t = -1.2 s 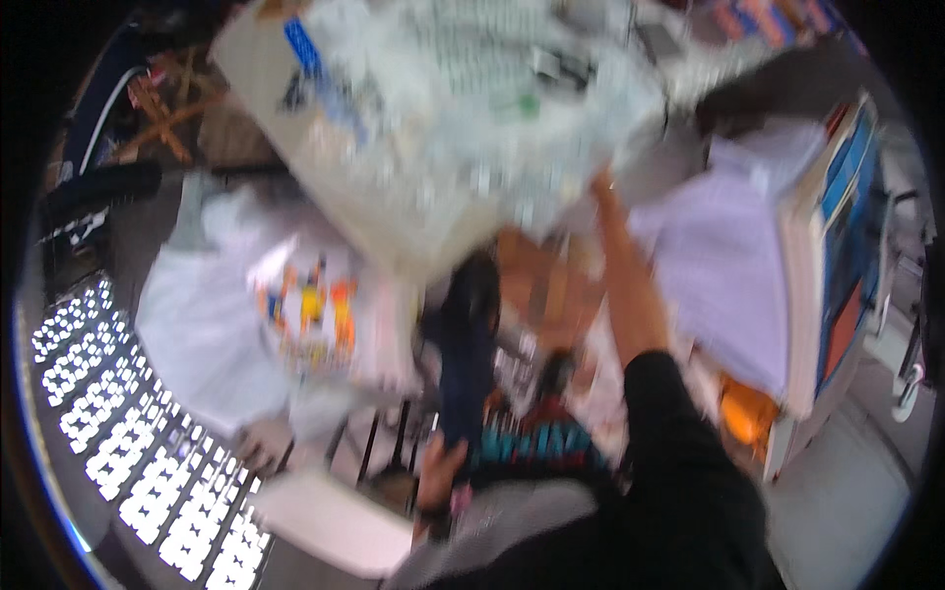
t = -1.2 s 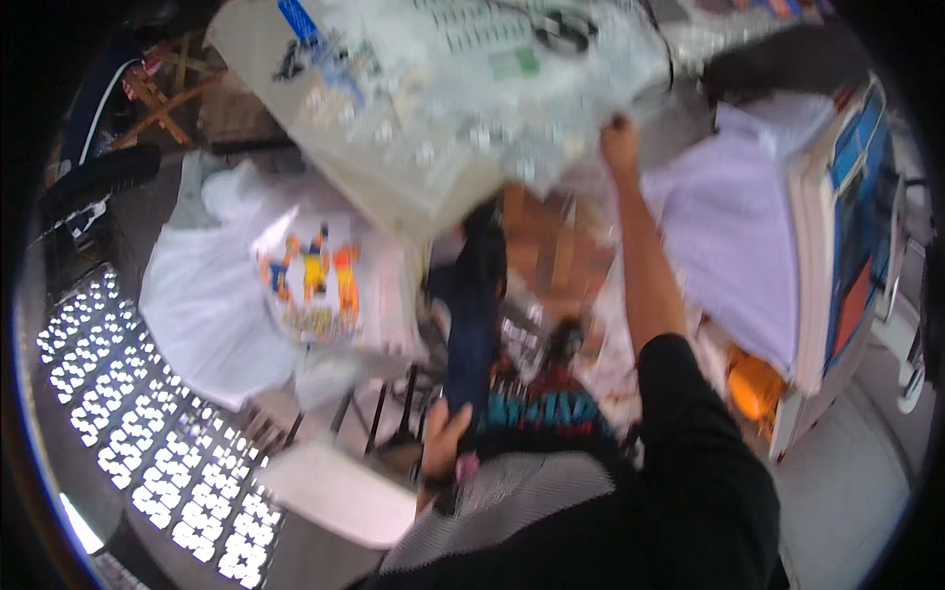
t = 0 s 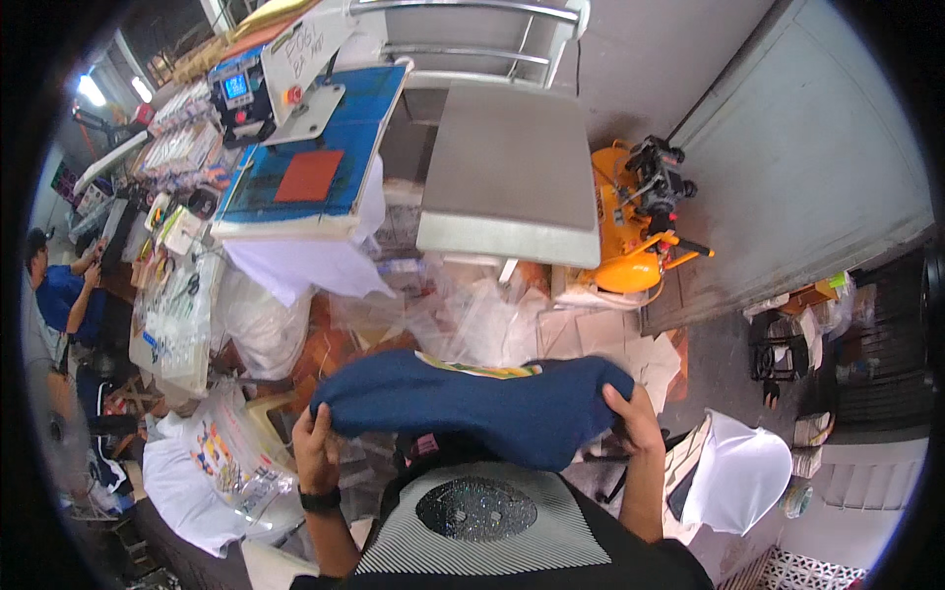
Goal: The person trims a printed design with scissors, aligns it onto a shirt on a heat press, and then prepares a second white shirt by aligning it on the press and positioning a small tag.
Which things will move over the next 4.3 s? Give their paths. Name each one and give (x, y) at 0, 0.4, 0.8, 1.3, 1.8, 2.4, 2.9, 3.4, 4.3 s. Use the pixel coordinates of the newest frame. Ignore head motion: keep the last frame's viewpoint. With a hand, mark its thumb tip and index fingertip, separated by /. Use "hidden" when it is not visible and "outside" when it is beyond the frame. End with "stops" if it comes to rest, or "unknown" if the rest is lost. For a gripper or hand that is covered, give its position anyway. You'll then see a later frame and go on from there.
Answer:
navy printed T-shirt: (472, 406) (510, 332) (526, 53) (513, 90) (513, 163) (513, 164) (513, 151) (515, 167) (517, 178)
left hand: (310, 401)/(322, 398) (208, 275)/(217, 261) outside (395, 62)/(393, 75) (392, 176)/(386, 181) (391, 214)/(389, 209) (384, 185)/(387, 179) (386, 211)/(386, 204) (393, 289)/(389, 295)
right hand: (614, 383)/(607, 373) (761, 280)/(750, 281) (695, 7)/(688, 12) (648, 105)/(647, 118) (620, 204)/(628, 226) (621, 235)/(623, 252) (636, 219)/(635, 231) (629, 240)/(628, 248) (625, 276)/(631, 275)

